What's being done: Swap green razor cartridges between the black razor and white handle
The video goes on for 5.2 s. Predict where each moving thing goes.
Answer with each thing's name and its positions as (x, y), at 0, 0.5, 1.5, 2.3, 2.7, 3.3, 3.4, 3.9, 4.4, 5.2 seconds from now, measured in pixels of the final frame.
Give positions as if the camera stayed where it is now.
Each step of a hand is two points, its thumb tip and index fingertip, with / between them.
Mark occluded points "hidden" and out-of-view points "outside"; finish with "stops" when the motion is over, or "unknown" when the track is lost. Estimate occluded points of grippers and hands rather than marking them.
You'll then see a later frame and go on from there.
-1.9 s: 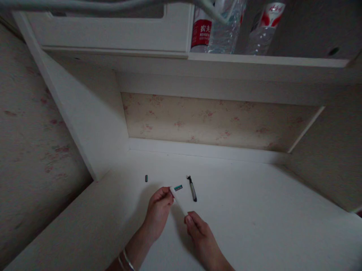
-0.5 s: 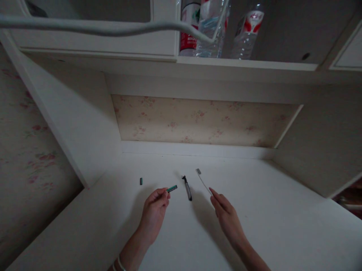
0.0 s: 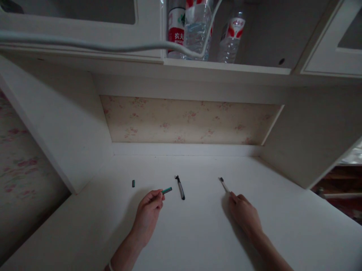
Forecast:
green razor cartridge: (167, 190) (167, 192) (175, 202) (238, 191) (236, 192) stops
green razor cartridge: (134, 184) (134, 184) (134, 184) (134, 184) (134, 184) (134, 184) (134, 184) (134, 184) (133, 183) (161, 185)
black razor handle: (180, 188) (180, 188) (180, 188) (180, 188) (180, 188) (180, 188) (180, 188) (180, 188) (181, 187) (183, 201)
left hand: (163, 195)/(162, 193) (163, 195)/(164, 193) (173, 202)/(174, 203) (176, 201)/(179, 198) (175, 200)/(179, 198) (174, 199)/(178, 198) (174, 199)/(178, 199) (161, 196)/(163, 197) (133, 187)/(135, 177) (156, 186)/(160, 181)
right hand: (232, 198)/(229, 194) (230, 197)/(227, 195) (181, 206)/(173, 199) (238, 193)/(237, 192) (236, 193)/(236, 192) (237, 194)/(237, 192) (237, 193)/(237, 192) (224, 190)/(223, 191) (183, 189)/(184, 185) (184, 192)/(181, 188)

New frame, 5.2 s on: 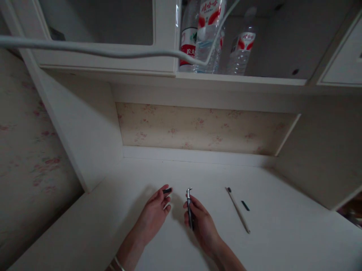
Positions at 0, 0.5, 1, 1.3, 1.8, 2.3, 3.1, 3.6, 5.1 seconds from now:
green razor cartridge: (167, 191) (171, 201) (174, 204) (176, 206) (178, 208) (178, 209) (179, 209) stops
black razor handle: (189, 210) (189, 224) (186, 230) stops
left hand: (163, 192)/(166, 187) (166, 204)/(170, 196) (169, 210)/(173, 202) (171, 211)/(174, 202) (175, 215)/(178, 204) (176, 217)/(179, 205) (177, 219)/(179, 207) (177, 222)/(180, 213) (177, 219)/(180, 212)
right hand: (191, 201)/(187, 197) (188, 212)/(185, 210) (187, 213)/(181, 225) (188, 215)/(184, 231) (186, 218)/(184, 234) (187, 217)/(185, 234) (186, 218)/(186, 237) (185, 221)/(187, 240) (185, 215)/(186, 233)

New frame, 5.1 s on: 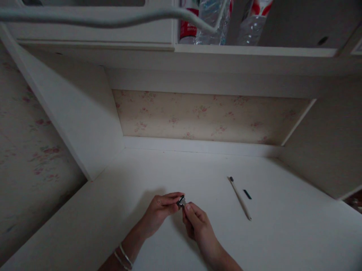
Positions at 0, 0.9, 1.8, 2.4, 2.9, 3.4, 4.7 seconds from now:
black razor handle: (188, 218) (189, 219) (191, 219) (194, 221) (192, 219) (193, 221) (192, 226)
left hand: (177, 206)/(181, 199) (178, 212)/(181, 205) (178, 206)/(181, 194) (176, 202)/(181, 193) (177, 203)/(183, 194) (178, 204)/(182, 195) (178, 208)/(182, 212)

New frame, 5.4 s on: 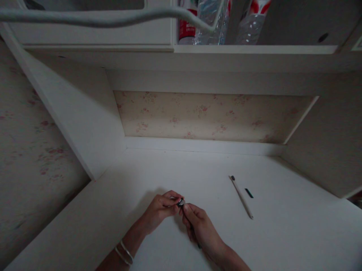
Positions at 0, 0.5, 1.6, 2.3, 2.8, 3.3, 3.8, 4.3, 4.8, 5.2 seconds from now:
left hand: (180, 208)/(183, 213) (179, 206)/(183, 199) (178, 210)/(180, 199) (175, 205)/(179, 196) (176, 204)/(180, 195) (176, 203)/(181, 195) (175, 201)/(181, 194) (176, 204)/(181, 193) (177, 206)/(182, 195) (176, 207)/(180, 196)

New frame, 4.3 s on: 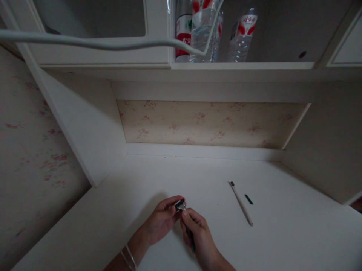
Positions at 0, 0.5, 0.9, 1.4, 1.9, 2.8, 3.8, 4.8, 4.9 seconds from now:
green razor cartridge: (179, 203) (178, 205) (179, 205) (178, 210) (178, 202) (180, 199) (203, 180) (224, 184) (224, 184)
black razor handle: (189, 230) (189, 231) (190, 231) (190, 235) (190, 223) (186, 222) (206, 195) (230, 196) (230, 196)
left hand: (175, 209)/(180, 199) (176, 212)/(180, 201) (174, 213)/(179, 201) (174, 215)/(181, 206) (174, 207)/(178, 196) (178, 202)/(179, 201) (181, 205)/(181, 198) (183, 210)/(185, 206) (182, 211)/(185, 207)
right hand: (184, 209)/(184, 226) (184, 210)/(184, 228) (183, 209)/(182, 224) (182, 214)/(179, 226) (180, 216)/(177, 215) (182, 208)/(176, 206) (204, 193)/(206, 186) (230, 195)/(229, 192) (229, 194)/(230, 190)

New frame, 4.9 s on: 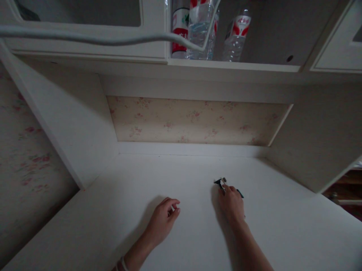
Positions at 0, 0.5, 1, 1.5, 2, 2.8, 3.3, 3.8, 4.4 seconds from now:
left hand: (179, 209)/(181, 205) (179, 214)/(183, 203) (178, 219)/(184, 222) (178, 219)/(183, 223) stops
right hand: (223, 190)/(223, 186) (184, 214)/(177, 215) (184, 225)/(175, 225) (184, 225)/(177, 227) stops

